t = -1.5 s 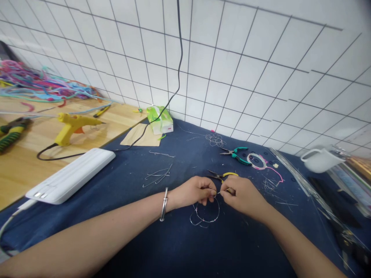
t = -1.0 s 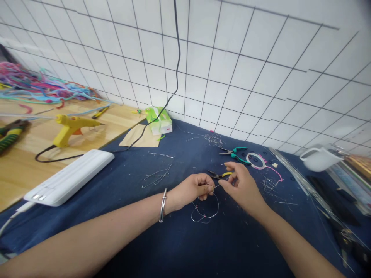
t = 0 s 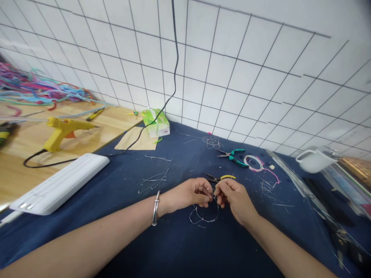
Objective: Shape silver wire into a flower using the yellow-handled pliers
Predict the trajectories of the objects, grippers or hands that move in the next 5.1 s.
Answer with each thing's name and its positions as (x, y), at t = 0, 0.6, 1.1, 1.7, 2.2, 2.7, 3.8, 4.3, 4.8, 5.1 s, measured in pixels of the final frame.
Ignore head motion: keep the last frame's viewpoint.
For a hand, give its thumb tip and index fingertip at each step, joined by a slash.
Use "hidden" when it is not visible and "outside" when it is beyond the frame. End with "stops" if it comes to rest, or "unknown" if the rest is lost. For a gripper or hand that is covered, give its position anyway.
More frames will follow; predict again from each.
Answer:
silver wire flower: (205, 210) (205, 211) (205, 210) (205, 211) (207, 213) (206, 212) (204, 212) (202, 213) (201, 215) (199, 217)
left hand: (212, 200)/(213, 194) (214, 201)/(212, 196) (213, 200)/(212, 196) (213, 200)/(213, 196) (213, 206)/(212, 197) (212, 203)/(211, 197) (213, 201)/(213, 201) (212, 201)/(212, 201) (208, 202)/(210, 202) (205, 206)/(209, 203)
right hand: (222, 183)/(218, 189) (221, 185)/(219, 189) (220, 186)/(217, 193) (220, 188)/(218, 193) (220, 185)/(219, 193) (220, 185)/(219, 193) (218, 186)/(217, 193) (214, 191)/(215, 195) (213, 199)/(215, 198) (212, 202)/(215, 201)

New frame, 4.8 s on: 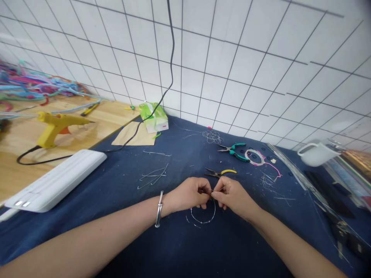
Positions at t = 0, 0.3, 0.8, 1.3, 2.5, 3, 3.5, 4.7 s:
silver wire flower: (202, 210) (200, 212) (201, 212) (200, 206) (198, 183) stops
left hand: (209, 197)/(211, 197) (206, 201)/(210, 198) (212, 199)/(212, 202) (209, 195)/(211, 197) (203, 168)/(204, 174) stops
right hand: (214, 194)/(216, 193) (213, 196)/(216, 195) (215, 195)/(218, 195) (219, 184)/(216, 181) (224, 183)/(222, 174) (223, 186)/(222, 174) (223, 185)/(221, 175) (221, 185)/(220, 178)

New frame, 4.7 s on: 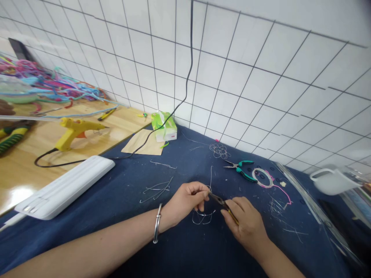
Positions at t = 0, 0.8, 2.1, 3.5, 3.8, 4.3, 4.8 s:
left hand: (209, 192)/(210, 197) (208, 192)/(211, 192) (209, 194)/(212, 196) (212, 202)/(209, 207) (213, 200)/(210, 205) (210, 195)/(210, 199) (207, 194)/(208, 198)
right hand: (227, 212)/(225, 204) (226, 210)/(224, 220) (227, 211)/(225, 209) (230, 211)/(225, 208) (229, 211)/(225, 208) (231, 207)/(228, 205) (227, 213)/(226, 204)

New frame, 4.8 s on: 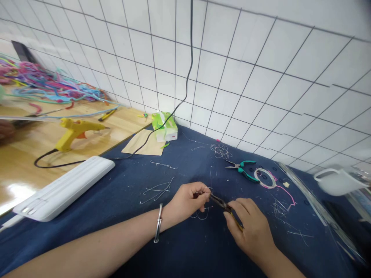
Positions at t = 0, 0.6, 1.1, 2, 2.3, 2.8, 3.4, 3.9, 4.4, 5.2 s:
right hand: (229, 214)/(229, 205) (229, 215)/(231, 207) (229, 215)/(230, 208) (231, 215)/(230, 210) (231, 215)/(231, 207) (230, 217)/(230, 209) (230, 218)/(228, 213) (230, 217)/(228, 213) (229, 217)/(230, 212) (227, 218)/(227, 210)

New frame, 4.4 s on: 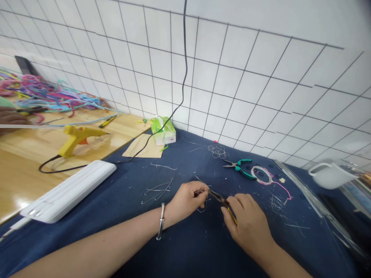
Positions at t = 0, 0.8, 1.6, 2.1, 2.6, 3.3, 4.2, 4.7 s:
silver wire flower: (201, 202) (201, 203) (206, 232) (205, 246) (203, 231) (202, 220) (204, 220) (206, 219)
yellow-handled pliers: (225, 203) (223, 203) (230, 195) stops
left hand: (206, 193)/(209, 197) (207, 193)/(208, 200) (219, 217)/(217, 221) (221, 237)/(218, 244) (215, 222)/(216, 223) (213, 208)/(212, 213) (216, 204)/(213, 211) (216, 199)/(215, 205)
right hand: (227, 209)/(228, 205) (225, 211)/(224, 204) (233, 200)/(226, 188) (226, 220)/(219, 215) (236, 218)/(226, 215) (235, 209)/(231, 212) (229, 208)/(225, 211) (228, 208)/(225, 207)

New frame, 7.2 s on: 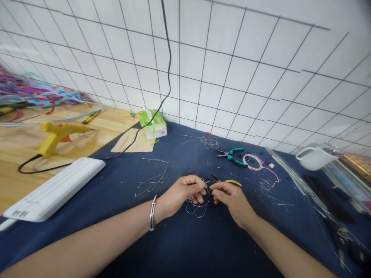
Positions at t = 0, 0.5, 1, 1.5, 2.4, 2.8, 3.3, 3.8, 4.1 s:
left hand: (205, 185)/(205, 190) (205, 185)/(205, 190) (206, 187)/(206, 192) (207, 189)/(207, 195) (206, 187)/(206, 192) (206, 186)/(206, 191) (206, 187)/(207, 189) (205, 184)/(205, 190) (201, 178)/(207, 175)
right hand: (215, 191)/(212, 189) (211, 195)/(210, 198) (218, 186)/(213, 187) (218, 191)/(214, 193) (213, 193)/(213, 193) (214, 191)/(214, 192) stops

